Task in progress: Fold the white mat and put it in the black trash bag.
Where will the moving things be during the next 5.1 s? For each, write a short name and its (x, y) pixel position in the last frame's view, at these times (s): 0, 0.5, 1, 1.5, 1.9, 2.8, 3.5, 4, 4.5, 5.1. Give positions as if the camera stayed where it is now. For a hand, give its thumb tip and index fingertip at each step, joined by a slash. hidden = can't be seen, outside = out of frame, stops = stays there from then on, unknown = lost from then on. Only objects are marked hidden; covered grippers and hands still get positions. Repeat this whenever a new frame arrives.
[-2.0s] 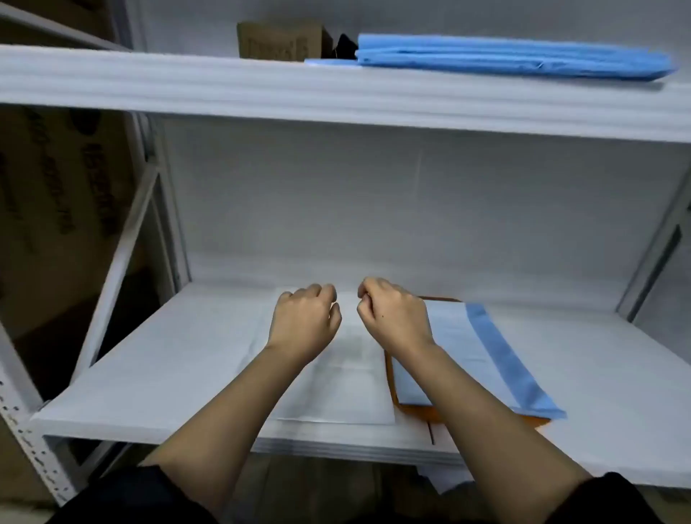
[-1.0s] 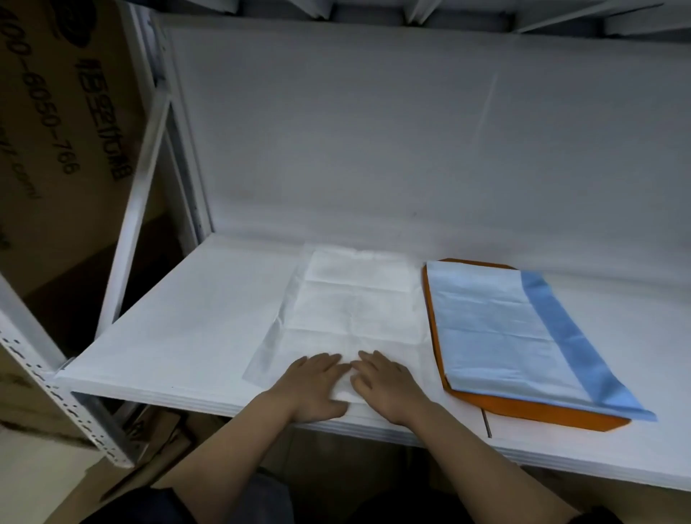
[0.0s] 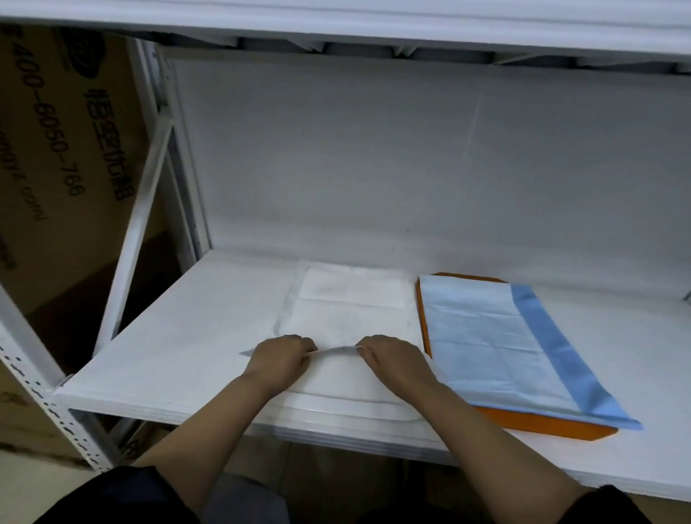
white mat: (348, 317) (347, 320) (346, 309) (345, 315) (342, 322) (342, 325) (344, 324) (354, 314) (364, 332) (353, 344)
left hand: (308, 345)/(317, 340) (270, 318)/(269, 320) (283, 321)/(271, 322) (275, 321)/(270, 312) (294, 327)/(281, 303) (323, 350)/(322, 331) (324, 362)/(323, 357) (325, 341)/(315, 318) (315, 347)/(304, 316) (287, 364)/(296, 339)
right hand: (362, 342)/(358, 346) (409, 314)/(404, 311) (410, 304)/(421, 295) (412, 327)/(417, 308) (405, 344)/(409, 321) (370, 354)/(372, 337) (401, 382)/(390, 360) (358, 374)/(349, 357) (406, 394)/(384, 381) (338, 438)/(338, 418)

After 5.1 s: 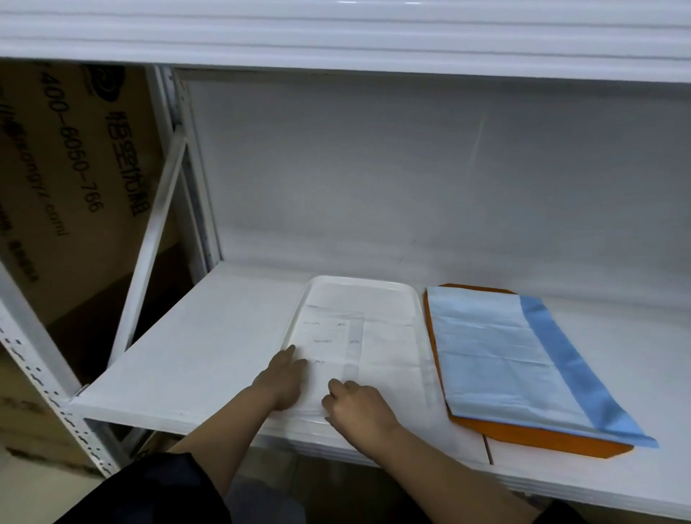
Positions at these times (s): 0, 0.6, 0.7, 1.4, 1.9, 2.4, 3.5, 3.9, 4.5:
white mat: (358, 359) (364, 365) (363, 361) (363, 369) (345, 361) (334, 362) (326, 365) (328, 367) (323, 373)
left hand: (294, 376)/(303, 351) (357, 389)/(354, 359) (375, 394)/(369, 360) (455, 417)/(419, 366) (386, 345)/(387, 335) (307, 346)/(302, 312) (330, 368)/(322, 338) (332, 370)/(320, 339) (317, 400)/(312, 379)
right hand: (344, 452)/(344, 431) (394, 388)/(394, 370) (408, 385)/(409, 361) (435, 373)/(427, 367) (407, 330)/(396, 323) (349, 358)/(363, 342) (328, 352)/(335, 332) (327, 357)/(340, 337) (326, 398)/(323, 381)

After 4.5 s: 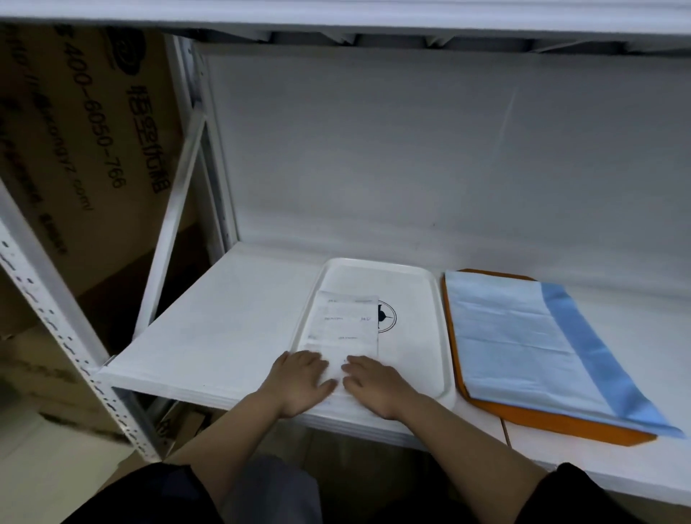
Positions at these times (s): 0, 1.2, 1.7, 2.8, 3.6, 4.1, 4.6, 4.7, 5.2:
white mat: (341, 351) (390, 339) (395, 336) (380, 343) (381, 340) (382, 346) (381, 352) (383, 353) (384, 340)
left hand: (336, 377)/(330, 357) (374, 348)/(370, 354) (364, 332)/(361, 345) (350, 350)/(339, 329) (386, 335)/(378, 310) (375, 339)/(367, 318) (376, 378)/(376, 340) (372, 377)/(372, 339) (359, 376)/(369, 338)
right hand: (345, 376)/(341, 359) (430, 347)/(427, 350) (430, 317)/(426, 326) (417, 348)/(417, 316) (391, 333)/(389, 311) (395, 339)/(398, 328) (387, 379)/(386, 341) (394, 381)/(391, 342) (409, 361)/(393, 333)

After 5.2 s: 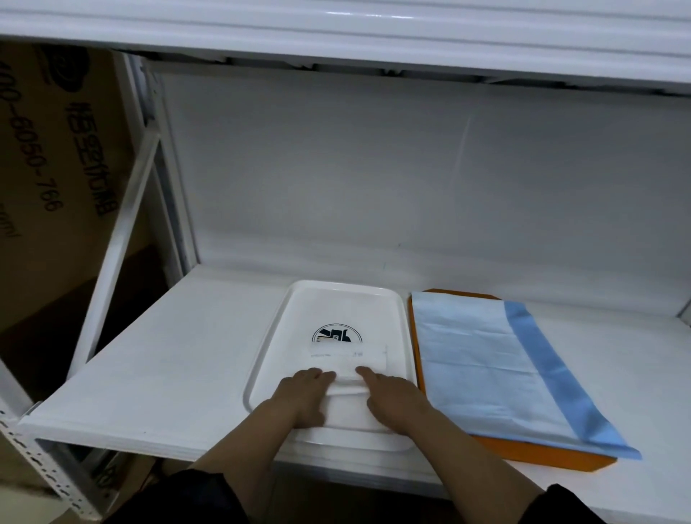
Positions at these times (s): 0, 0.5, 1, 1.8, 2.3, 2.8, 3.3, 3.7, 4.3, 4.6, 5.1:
white mat: (348, 371) (340, 380) (337, 375) (337, 379) (338, 381) (343, 390) (350, 372) (399, 393) (511, 492) outside outside
left hand: (320, 412)/(332, 369) (308, 371)/(295, 378) (303, 359)/(298, 365) (336, 369)/(331, 342) (317, 374)/(316, 346) (334, 398)/(330, 365) (325, 376)/(326, 370) (383, 377)/(378, 365) (466, 397)/(465, 374) (462, 473)/(461, 459) outside
right hand: (373, 393)/(357, 363) (366, 372)/(377, 373) (371, 365)/(376, 346) (341, 371)/(348, 347) (363, 367)/(365, 366) (360, 401)/(355, 373) (370, 363)/(372, 352) (399, 342)/(400, 325) (492, 393)/(491, 377) (485, 473)/(486, 448) outside

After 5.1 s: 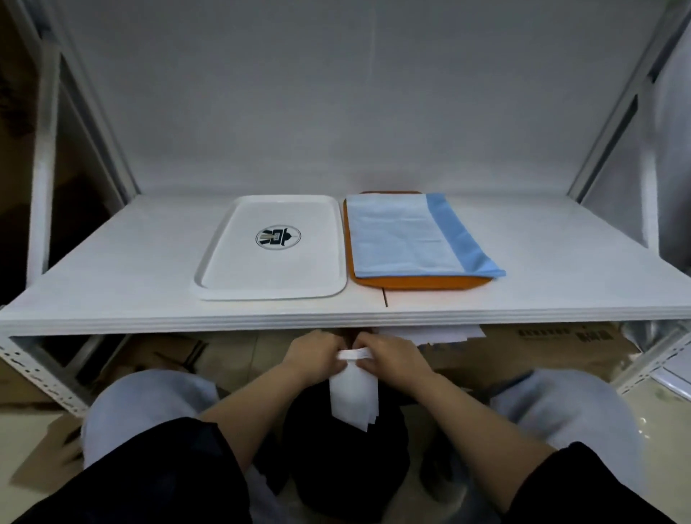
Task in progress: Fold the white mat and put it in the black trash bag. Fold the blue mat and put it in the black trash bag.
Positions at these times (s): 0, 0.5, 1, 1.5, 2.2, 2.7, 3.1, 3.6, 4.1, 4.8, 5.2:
white mat: (354, 389) (345, 401) (342, 423) (332, 437) (329, 436) hidden hidden hidden hidden hidden hidden
left hand: (346, 357)/(345, 350) (337, 386)/(333, 381) (336, 420)/(337, 420) (329, 420)/(333, 415) (338, 356)/(342, 362) (348, 293)/(357, 291) (354, 260)/(362, 256) (356, 260)/(358, 260) (359, 254)/(357, 244) (368, 253)/(369, 245) (369, 240)/(371, 236)
right hand: (356, 356)/(357, 347) (350, 382)/(350, 379) (354, 412)/(349, 413) (353, 405)/(345, 401) (352, 352)/(351, 358) (370, 290)/(369, 297) (384, 260)/(376, 253) (381, 259)/(379, 262) (385, 246)/(382, 253) (383, 246)/(378, 248) (379, 262)/(381, 238)

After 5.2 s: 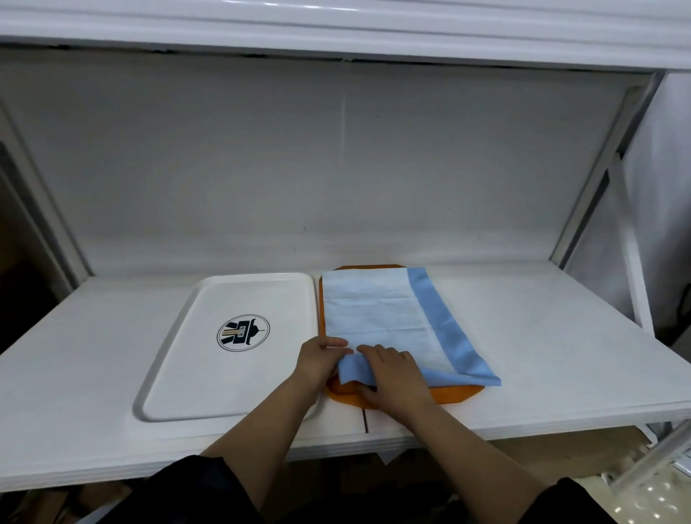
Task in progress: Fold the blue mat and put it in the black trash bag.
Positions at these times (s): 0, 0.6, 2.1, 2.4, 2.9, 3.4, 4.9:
blue mat: (395, 327) (394, 325) (421, 320) (410, 314) (395, 332) (397, 348) (397, 350)
left hand: (345, 349)/(346, 343) (356, 358)/(348, 373) (344, 307)/(336, 319) (329, 283)/(321, 304) (326, 280)/(323, 287) (331, 307)/(327, 306) (388, 352)/(380, 324)
right hand: (357, 376)/(358, 342) (387, 383)/(388, 378) (529, 293)/(522, 313) (509, 272)/(511, 297) (458, 268)/(465, 284) (449, 284)/(447, 297) (398, 340)/(396, 319)

